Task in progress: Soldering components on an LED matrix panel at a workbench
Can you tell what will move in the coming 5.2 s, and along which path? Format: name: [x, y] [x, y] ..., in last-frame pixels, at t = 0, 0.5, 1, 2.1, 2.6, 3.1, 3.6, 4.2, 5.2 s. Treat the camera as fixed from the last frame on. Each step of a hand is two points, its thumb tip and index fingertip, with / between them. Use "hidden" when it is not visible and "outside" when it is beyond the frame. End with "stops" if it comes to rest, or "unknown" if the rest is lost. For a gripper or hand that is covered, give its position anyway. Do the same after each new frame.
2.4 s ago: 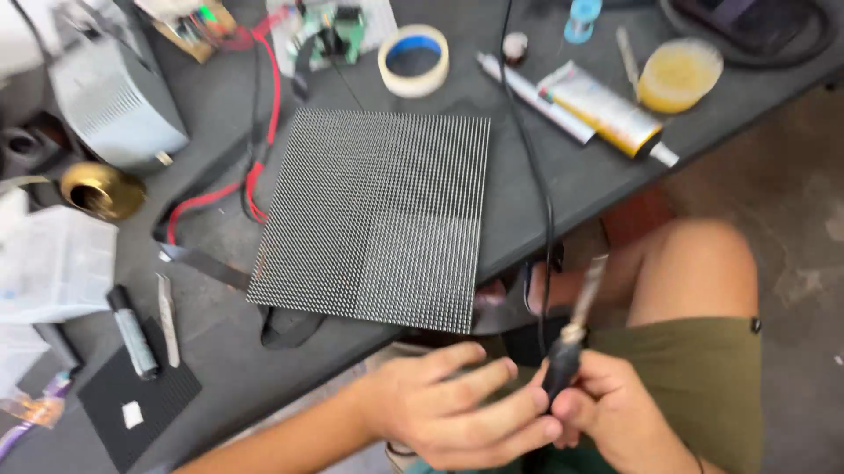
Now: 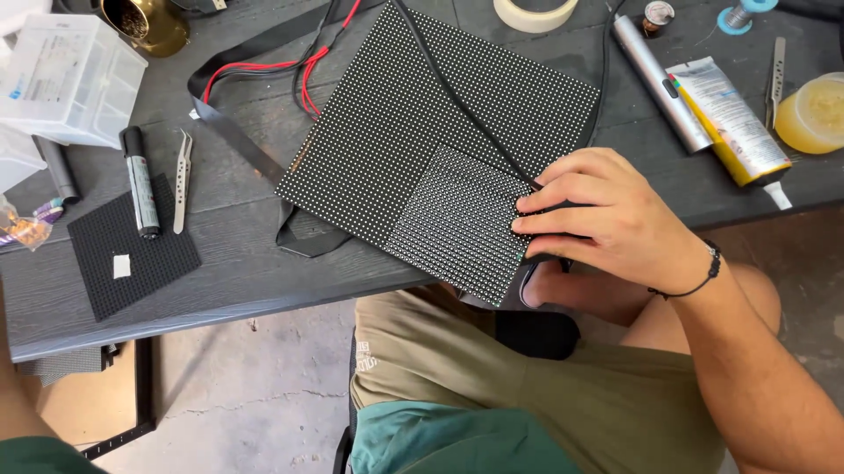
black-handled soldering iron: hidden hidden [398, 204] hidden hidden [495, 354] [490, 326] [482, 304] [478, 285]
square LED matrix panel: [439, 147] [439, 147] [439, 142] [439, 142] [439, 142] [439, 142] [425, 136] stops
right hand: [526, 251]/[518, 228] [526, 242]/[518, 228] [602, 237]/[602, 252] [751, 22]/[756, 8] unknown

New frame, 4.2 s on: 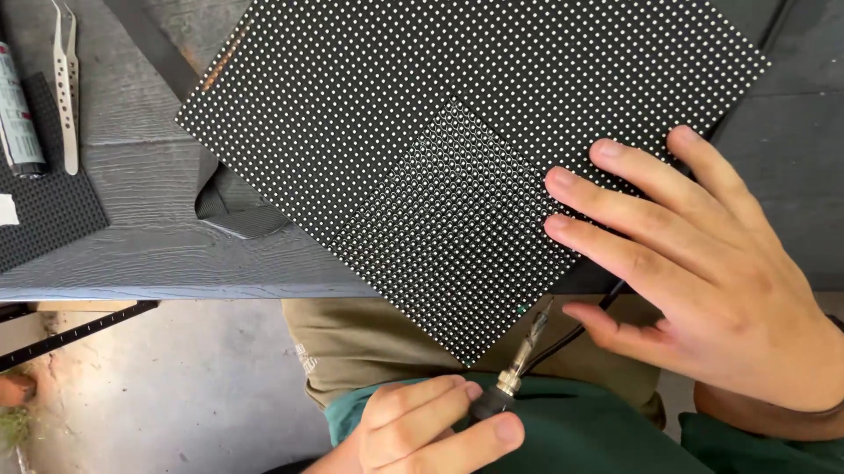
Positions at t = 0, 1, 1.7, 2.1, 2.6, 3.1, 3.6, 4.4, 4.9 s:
black-handled soldering iron: [497, 398] [497, 379] [492, 374] [492, 372] [488, 394] [479, 398] [478, 398] [502, 375] [484, 400]
left hand: [487, 420]/[504, 423] [474, 414]/[504, 402] [457, 432]/[484, 400] [422, 464]/[483, 394] [464, 435]/[481, 419] [465, 431]/[488, 422] [459, 433]/[483, 427] [489, 415]/[515, 399] [461, 435]/[494, 427]
right hand: [563, 298]/[554, 219] [560, 290]/[549, 221] [560, 282]/[547, 220] [561, 283]/[547, 220] [556, 290]/[544, 215] stops

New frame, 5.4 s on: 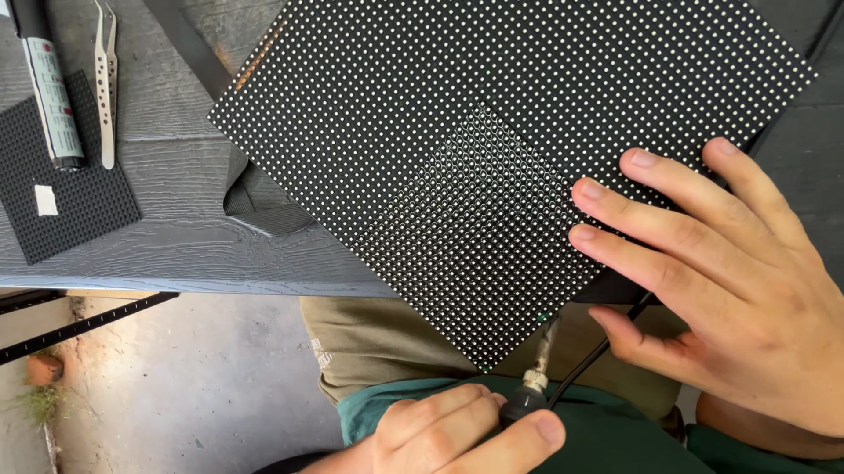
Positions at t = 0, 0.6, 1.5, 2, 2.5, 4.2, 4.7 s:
black-handled soldering iron: [527, 396] [515, 408] [518, 404] [528, 412] [526, 411] [543, 385] [503, 426]
left hand: [515, 416]/[544, 421] [498, 426]/[525, 432] [514, 434]/[529, 433] [495, 467]/[529, 435] [529, 433]/[544, 432] [530, 415]/[556, 416] unknown
right hand: [588, 296]/[578, 228] [587, 298]/[583, 226] [585, 298]/[580, 231] [589, 304]/[581, 229] [591, 302]/[586, 229] [600, 294]/[587, 229] [565, 327]/[582, 226]

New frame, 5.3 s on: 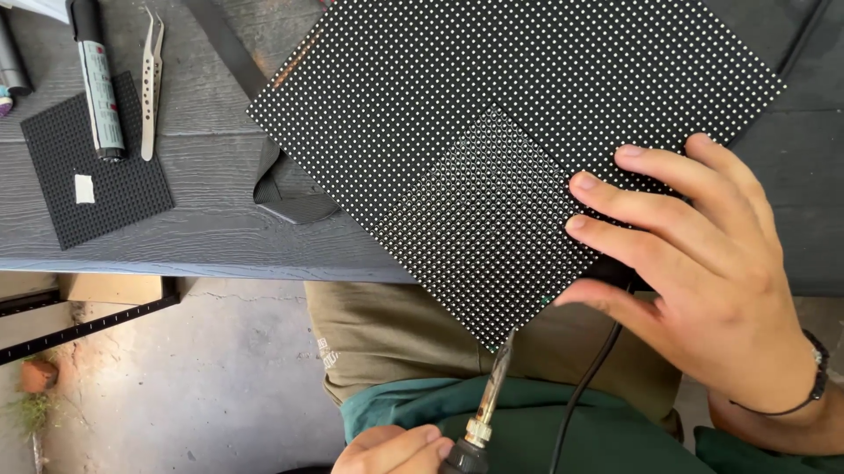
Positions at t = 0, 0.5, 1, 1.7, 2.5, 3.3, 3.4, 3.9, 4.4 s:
black-handled soldering iron: [471, 446] [487, 452] [530, 415] [526, 385] [547, 371] [564, 362] [563, 363] [573, 359] [580, 358]
square LED matrix panel: [494, 107] [497, 112] [504, 116] [508, 117] [519, 114] [532, 110] [535, 107] [537, 109] [530, 107]
left hand: [428, 430]/[442, 444] [436, 430]/[451, 436] [526, 430]/[549, 438] [519, 425]/[543, 402] [539, 397]/[561, 381] [577, 399]/[582, 375] [570, 389]/[580, 368] [578, 396]/[581, 364] [592, 404]/[592, 362]
right hand: [554, 295]/[578, 225] [538, 310]/[575, 229] [585, 279]/[583, 229] [612, 254]/[582, 232] [620, 249]/[590, 226] [624, 244]/[603, 223] [628, 243]/[604, 223] stops

